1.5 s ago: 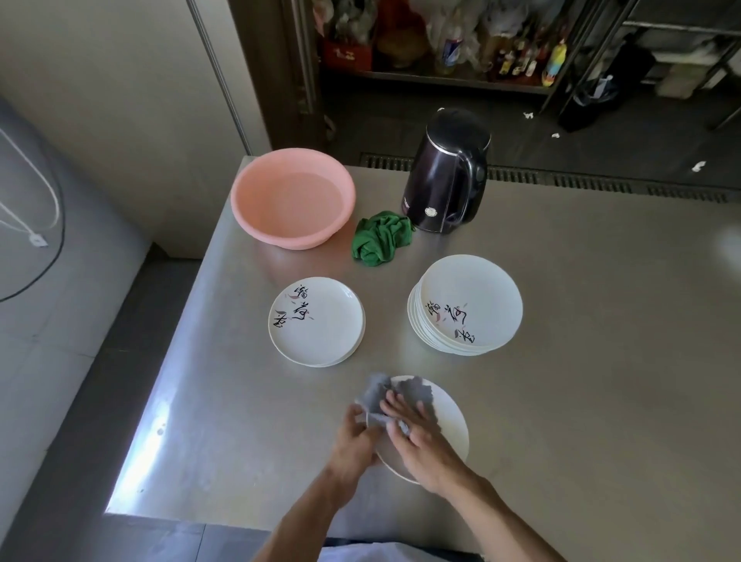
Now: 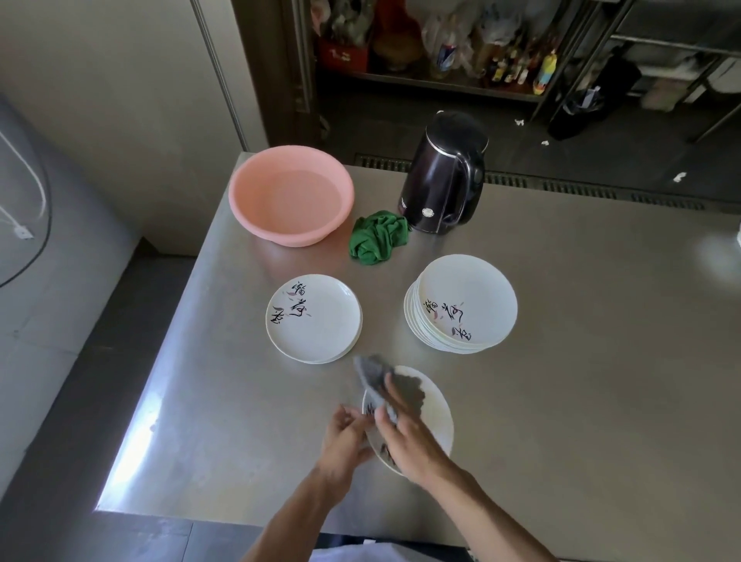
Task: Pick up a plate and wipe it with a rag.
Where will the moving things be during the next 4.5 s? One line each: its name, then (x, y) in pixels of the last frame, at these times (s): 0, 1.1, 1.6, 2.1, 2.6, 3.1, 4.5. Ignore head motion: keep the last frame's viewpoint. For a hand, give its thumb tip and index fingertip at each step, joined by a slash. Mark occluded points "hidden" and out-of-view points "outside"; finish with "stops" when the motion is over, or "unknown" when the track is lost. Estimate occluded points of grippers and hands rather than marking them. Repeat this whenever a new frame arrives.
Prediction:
grey rag: (383, 386) (423, 392) (376, 385) (404, 388) (421, 385) (382, 382) (468, 396)
left hand: (378, 421)/(368, 421) (374, 432)/(379, 399) (380, 422)/(372, 420) (374, 431)/(388, 402) (371, 427)/(382, 402) (377, 418)/(368, 419) (376, 396)/(386, 403)
right hand: (376, 406)/(382, 375) (400, 408)/(411, 387) (379, 411)/(373, 384) (404, 413)/(402, 389) (408, 411)/(411, 385) (388, 421)/(382, 384) (468, 389)/(451, 387)

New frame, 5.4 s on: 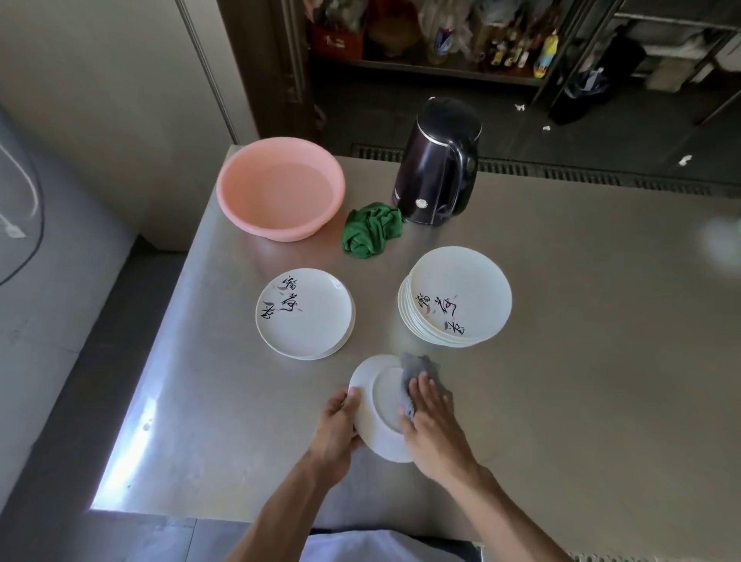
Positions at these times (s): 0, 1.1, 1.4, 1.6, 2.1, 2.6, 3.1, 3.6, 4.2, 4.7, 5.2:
white plate with black calligraphy: (395, 408) (403, 424) (410, 419) (399, 415) (392, 431) (404, 410) (399, 414) (397, 417) (395, 439) (384, 414) (405, 400)
grey rag: (420, 378) (393, 379) (372, 394) (433, 369) (391, 375) (366, 389) (417, 365) (424, 377) (384, 383) (412, 402) (440, 393)
left hand: (358, 388)/(376, 390) (383, 416)/(393, 399) (384, 425)/(390, 405) (378, 430)/(377, 415) (382, 420)/(391, 402) (385, 422)/(393, 403) (386, 431)/(382, 413) (386, 418)/(396, 393) (385, 410)/(386, 395) (350, 389)/(352, 368) (360, 361)/(363, 355)
right hand: (405, 406)/(416, 374) (387, 397)/(376, 371) (368, 431)/(360, 395) (423, 385)/(428, 365) (387, 403)/(389, 368) (370, 421)/(363, 384) (420, 383)/(416, 359) (420, 383)/(422, 358) (382, 407)/(378, 371) (397, 430)/(403, 392) (439, 388)/(432, 376)

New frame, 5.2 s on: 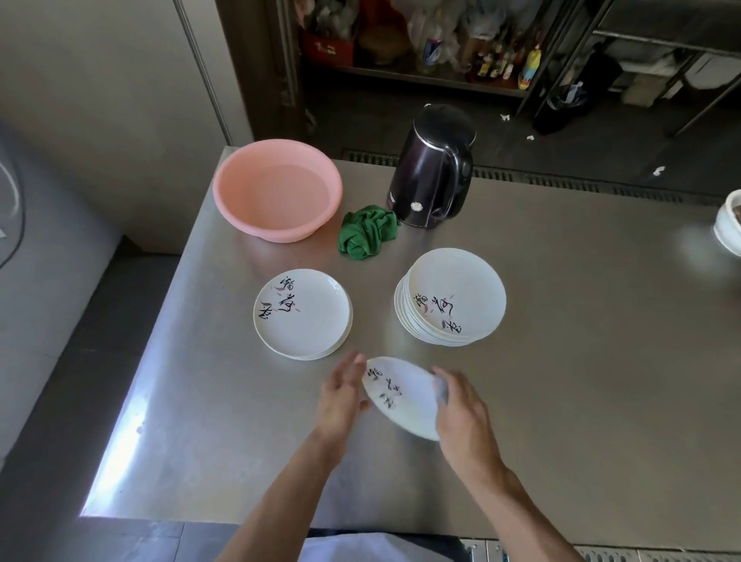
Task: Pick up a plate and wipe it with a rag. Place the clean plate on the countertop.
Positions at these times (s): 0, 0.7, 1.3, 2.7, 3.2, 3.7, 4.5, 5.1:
white plate with black calligraphy: (405, 397) (381, 388) (332, 342) (456, 288) stops
white plate with black calligraphy: (302, 312) (302, 312) (302, 312) (302, 312) (302, 312) (303, 314) (387, 382) (402, 414)
grey rag: (440, 389) (378, 396) (369, 362) (435, 413) (398, 374) (351, 325) (397, 358) (411, 382)
left hand: (361, 360)/(363, 354) (330, 378)/(357, 384) (287, 349)/(310, 350) (457, 326)/(411, 300) (336, 330)/(307, 313) (264, 335)/(271, 331) (337, 376)/(349, 355) (356, 407)/(372, 384)
right hand: (439, 385)/(432, 373) (365, 436)/(357, 403) (371, 396)/(361, 374) (448, 382)/(427, 390) (418, 348)/(401, 350) (355, 307)/(344, 313) (365, 371)/(371, 344) (377, 404)/(383, 370)

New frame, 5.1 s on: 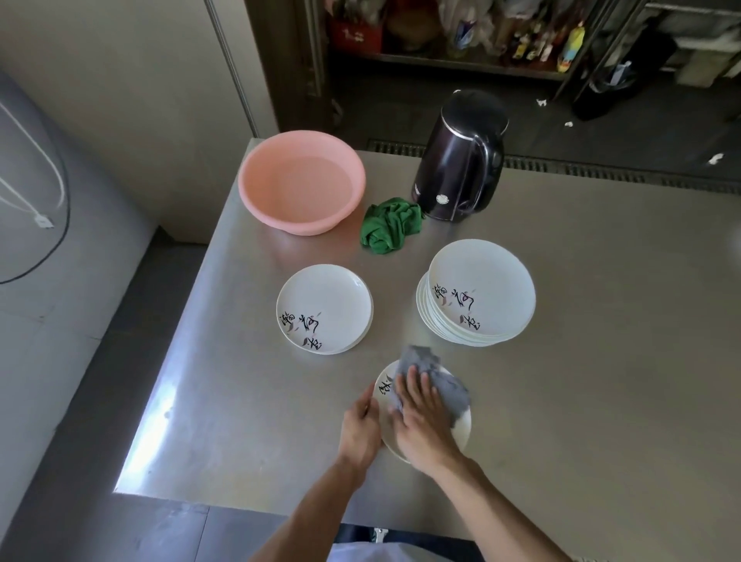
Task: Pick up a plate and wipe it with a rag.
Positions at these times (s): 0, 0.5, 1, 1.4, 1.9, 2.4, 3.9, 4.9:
grey rag: (432, 381) (441, 383) (417, 384) (431, 383) (411, 385) (444, 391) (447, 391) (401, 384)
left hand: (374, 403)/(391, 381) (372, 409)/(389, 386) (389, 412)/(399, 383) (392, 414)/(379, 416) (387, 416)/(401, 391) (374, 424)/(373, 403) (378, 432)/(378, 409) (389, 420)/(402, 403)
right hand: (396, 402)/(403, 367) (405, 388)/(411, 363) (397, 406)/(394, 377) (410, 397)/(408, 373) (397, 406)/(392, 377) (411, 398)/(416, 375) (419, 404)/(422, 383) (394, 412)/(385, 381)

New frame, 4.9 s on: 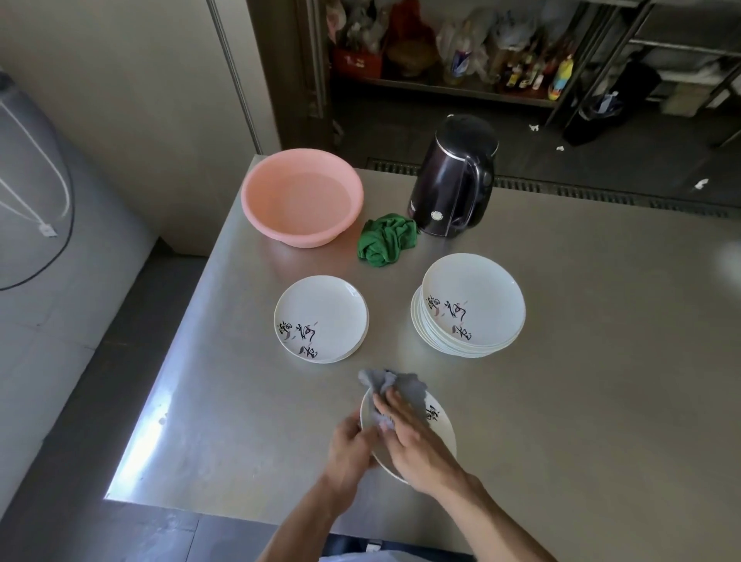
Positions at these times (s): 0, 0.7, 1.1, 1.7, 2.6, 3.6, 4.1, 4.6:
white plate with black calligraphy: (409, 433) (410, 433) (381, 395) (393, 387) (390, 422) (406, 418) (395, 432) (392, 405)
grey rag: (394, 393) (400, 390) (416, 392) (393, 411) (409, 399) (385, 387) (395, 394) (425, 382)
left hand: (381, 428)/(394, 412) (388, 439)/(399, 419) (360, 404)/(368, 381) (368, 394)/(377, 376) (361, 403)/(369, 410) (382, 406)/(387, 401) (385, 412)/(395, 397) (385, 418)/(380, 396)
right hand: (386, 421)/(378, 390) (391, 427)/(390, 396) (402, 432)/(401, 402) (384, 427)/(380, 407) (404, 400)/(402, 369) (386, 399)/(375, 374) (392, 396)/(379, 369) (420, 387)/(422, 361)

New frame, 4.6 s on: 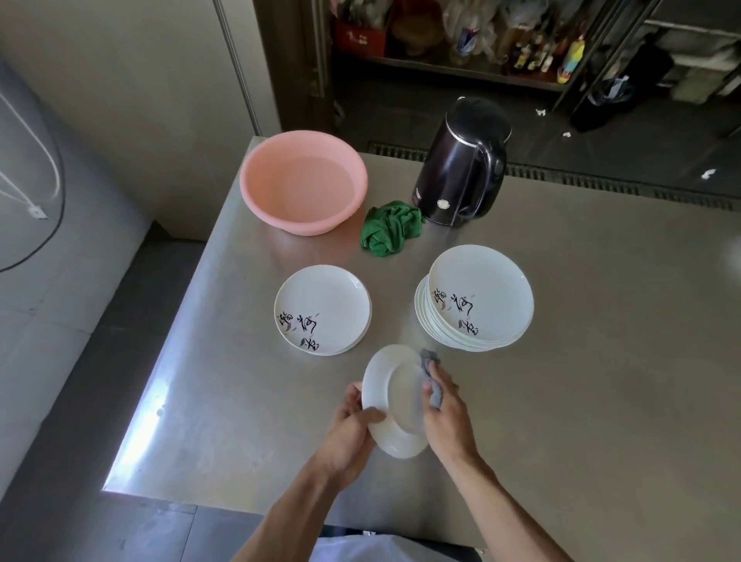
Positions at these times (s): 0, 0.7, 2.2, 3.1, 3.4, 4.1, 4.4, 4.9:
white plate with black calligraphy: (397, 401) (405, 410) (412, 408) (402, 378) (424, 390) (392, 389) (406, 391) (349, 323)
grey rag: (431, 377) (412, 372) (410, 377) (419, 398) (474, 387) (390, 399) (402, 362) (427, 399)
left hand: (390, 414)/(384, 391) (387, 420)/(392, 401) (401, 413)/(399, 400) (391, 375)/(408, 369) (377, 374)/(380, 367) (342, 373)/(368, 379) (351, 372)/(377, 379) (300, 340)/(316, 328)
right hand: (425, 382)/(427, 356) (414, 389)/(410, 359) (409, 395)/(407, 364) (409, 419)/(425, 376) (464, 369)/(457, 372) (399, 424)/(383, 396) (392, 389)/(387, 350) (436, 397)/(422, 384)

